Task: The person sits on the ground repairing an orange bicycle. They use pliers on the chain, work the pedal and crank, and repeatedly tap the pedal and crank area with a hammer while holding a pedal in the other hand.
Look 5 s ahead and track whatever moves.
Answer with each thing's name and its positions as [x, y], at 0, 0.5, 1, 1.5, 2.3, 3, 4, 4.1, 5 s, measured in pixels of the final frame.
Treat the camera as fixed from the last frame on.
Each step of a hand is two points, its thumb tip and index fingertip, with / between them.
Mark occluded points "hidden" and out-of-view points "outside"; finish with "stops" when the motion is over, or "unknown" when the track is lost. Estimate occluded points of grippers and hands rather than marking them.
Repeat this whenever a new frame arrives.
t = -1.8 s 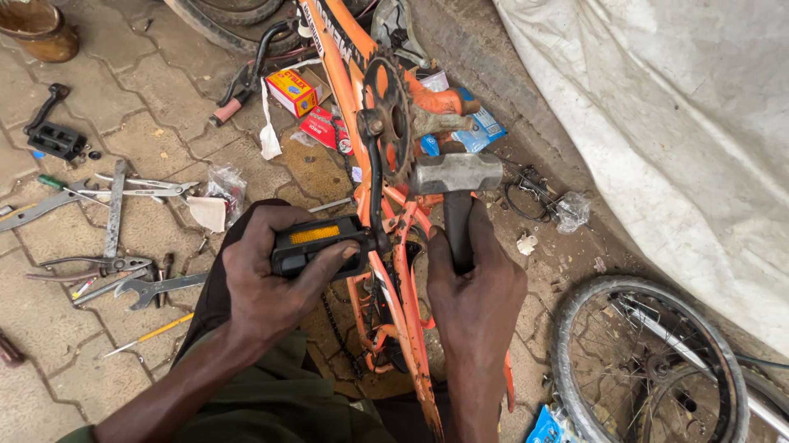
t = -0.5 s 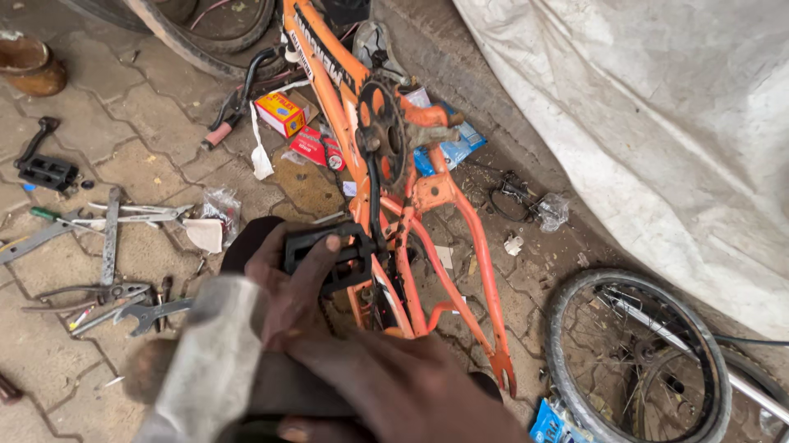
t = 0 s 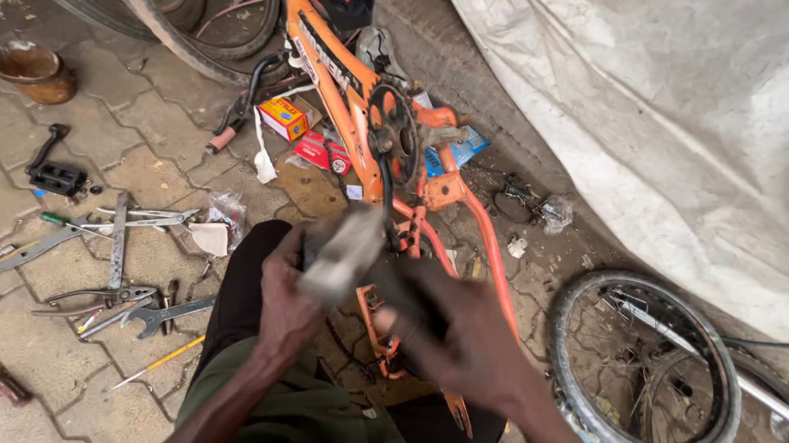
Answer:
steel-headed hammer with dark handle: [364, 268] [400, 285] [454, 326] [456, 326] [481, 237] [464, 188] stops
black pedal with orange reflector on crank: [316, 246] [340, 246] [296, 88] [324, 241] [282, 143] [345, 263] [269, 108] [290, 166] [341, 263]
orange bicycle frame: [397, 203] [397, 203] [411, 206] [410, 206] [420, 199] stops
left hand: [344, 255]/[340, 234] [358, 241]/[351, 232] [325, 128]/[290, 92] [343, 239]/[316, 222] [307, 128]/[283, 132] [368, 266]/[335, 239] [293, 92]/[271, 92] [308, 157]/[286, 155] [364, 272]/[335, 245]
right hand: [379, 317]/[391, 271] [422, 331]/[424, 296] [441, 364]/[463, 344] [439, 363]/[461, 345] [459, 280]/[490, 254] [458, 230]/[484, 192] stops

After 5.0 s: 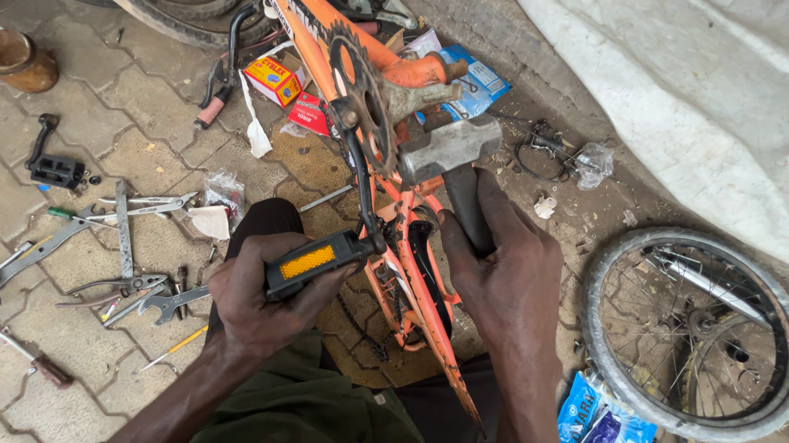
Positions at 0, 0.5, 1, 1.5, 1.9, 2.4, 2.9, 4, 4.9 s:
steel-headed hammer with dark handle: [455, 166] [455, 166] [455, 168] [455, 166] [459, 169] [241, 338] [258, 317] [493, 295] [489, 217]
black pedal with orange reflector on crank: [311, 263] [300, 249] [170, 42] [309, 255] [315, 251] [332, 242] [340, 234] [191, 29] [180, 18]
orange bicycle frame: [394, 191] [393, 192] [394, 190] [390, 193] [390, 193] [386, 194] [386, 194] [404, 181] [408, 180]
left hand: [341, 270]/[301, 244] [336, 251]/[282, 225] [223, 63]/[157, 21] [343, 259]/[291, 233] [348, 258]/[306, 233] [335, 267]/[311, 243] [336, 269]/[320, 242] [233, 28]/[205, 28] outside
right hand: [450, 222]/[481, 171] [446, 218]/[481, 168] [449, 219]/[479, 168] [446, 220]/[480, 170] [441, 225]/[469, 195] [291, 381]/[323, 323] [298, 383]/[343, 324] [461, 332]/[490, 303] [462, 261]/[501, 228]

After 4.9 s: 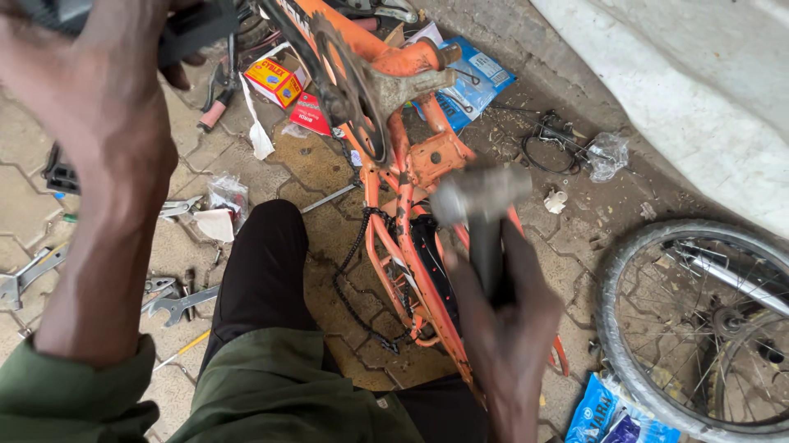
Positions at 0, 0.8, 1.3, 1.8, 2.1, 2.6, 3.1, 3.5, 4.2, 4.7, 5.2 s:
steel-headed hammer with dark handle: [482, 215] [455, 169] stops
black pedal with orange reflector on crank: [136, 18] [311, 256] [179, 96] [255, 150] [314, 268] [312, 271] [317, 242] [281, 181] [174, 89] [261, 154] [176, 31]
left hand: outside [340, 254]/[306, 234] [228, 93]/[157, 76] [277, 136]/[263, 139] [345, 264]/[309, 243] [349, 267]/[315, 245] [345, 247]/[315, 229] [306, 182]/[282, 179] [251, 124]/[139, 75] [277, 138]/[260, 139] [204, 8]/[175, 1]
right hand: [454, 263]/[496, 227] [441, 217]/[484, 167] [440, 216]/[482, 167] [441, 217]/[478, 170] [441, 218]/[477, 171] [440, 217]/[474, 174] [445, 214]/[480, 163] [443, 215]/[482, 165] [441, 217]/[482, 171] stops

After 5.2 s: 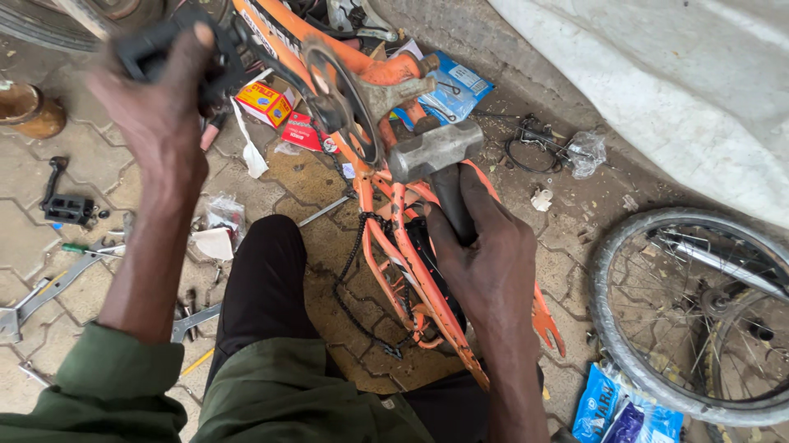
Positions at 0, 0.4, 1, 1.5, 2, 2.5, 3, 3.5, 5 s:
steel-headed hammer with dark handle: [440, 170] [443, 171] [443, 171] [438, 172] [440, 178] [328, 254] [282, 332] [447, 256] [502, 290]
black pedal with orange reflector on crank: [179, 59] [142, 34] [314, 260] [304, 260] [319, 245] [327, 244] [334, 243] [342, 234] [191, 63]
orange bicycle frame: [388, 187] [388, 185] [388, 187] [383, 189] [378, 196] [392, 177] [392, 177] [392, 177] [410, 175]
left hand: [204, 37]/[176, 33] [209, 43]/[131, 19] [346, 259]/[315, 244] [336, 264]/[309, 245] [347, 250]/[327, 239] [342, 258]/[321, 236] [344, 255]/[326, 239] [359, 238]/[344, 229] [226, 39]/[203, 53]
right hand: [432, 212]/[464, 169] [433, 214]/[464, 170] [432, 214]/[464, 167] [431, 217]/[457, 174] [421, 225]/[451, 189] [335, 315]/[358, 274] [343, 353]/[361, 302] [446, 311]/[468, 267] [475, 326]/[499, 304]

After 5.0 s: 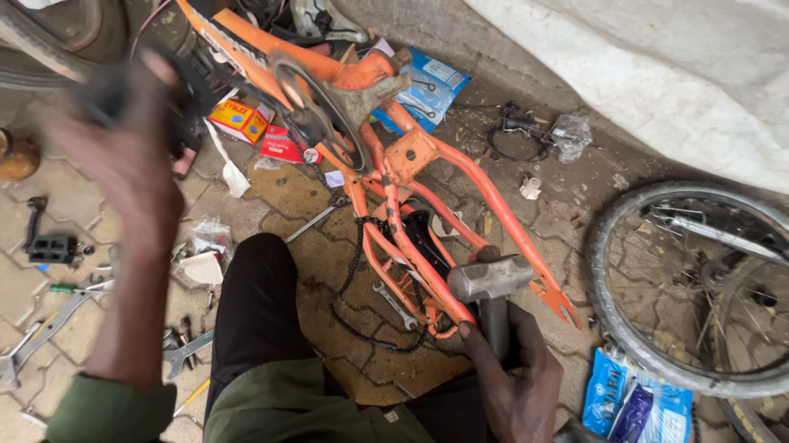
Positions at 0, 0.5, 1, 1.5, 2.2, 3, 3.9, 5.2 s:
steel-headed hammer with dark handle: [492, 290] [459, 187] [432, 175] [430, 170] stops
black pedal with orange reflector on crank: [136, 98] [296, 255] [301, 318] [117, 79] [314, 305] [263, 213] [144, 100] [142, 86]
left hand: [168, 70]/[150, 85] [324, 254]/[300, 241] [307, 298]/[303, 248] [146, 68]/[126, 65] [333, 288]/[299, 255] [278, 200]/[267, 205] [170, 89]/[146, 91] [166, 71]/[136, 67]
right hand: [467, 331]/[491, 305] [441, 238]/[468, 203] [425, 221]/[453, 178] [421, 216]/[455, 173] stops

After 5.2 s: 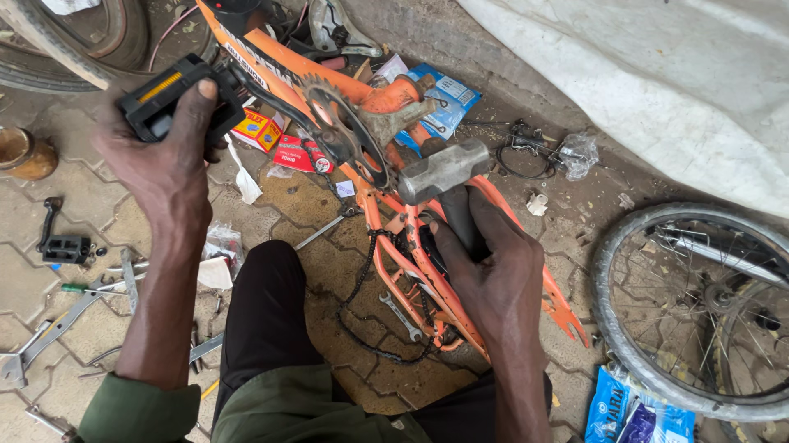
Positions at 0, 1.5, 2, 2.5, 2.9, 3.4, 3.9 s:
steel-headed hammer with dark handle: [449, 187] [531, 262] [506, 293] [497, 294] [466, 223] [441, 193] [440, 192]
black pedal with orange reflector on crank: [180, 105] [316, 289] [124, 87] [254, 309] [130, 93] [227, 178] [312, 334]
left hand: [204, 91]/[175, 86] [334, 281]/[310, 257] [168, 125]/[148, 117] [277, 313]/[263, 258] [154, 76]/[152, 63] [250, 170]/[229, 170] [344, 324]/[314, 301]
right hand: [439, 230]/[469, 193] [504, 284]/[523, 261] [480, 331]/[515, 300] [470, 328]/[507, 296] [445, 266]/[471, 240] [432, 235]/[461, 194] [432, 237]/[463, 194]

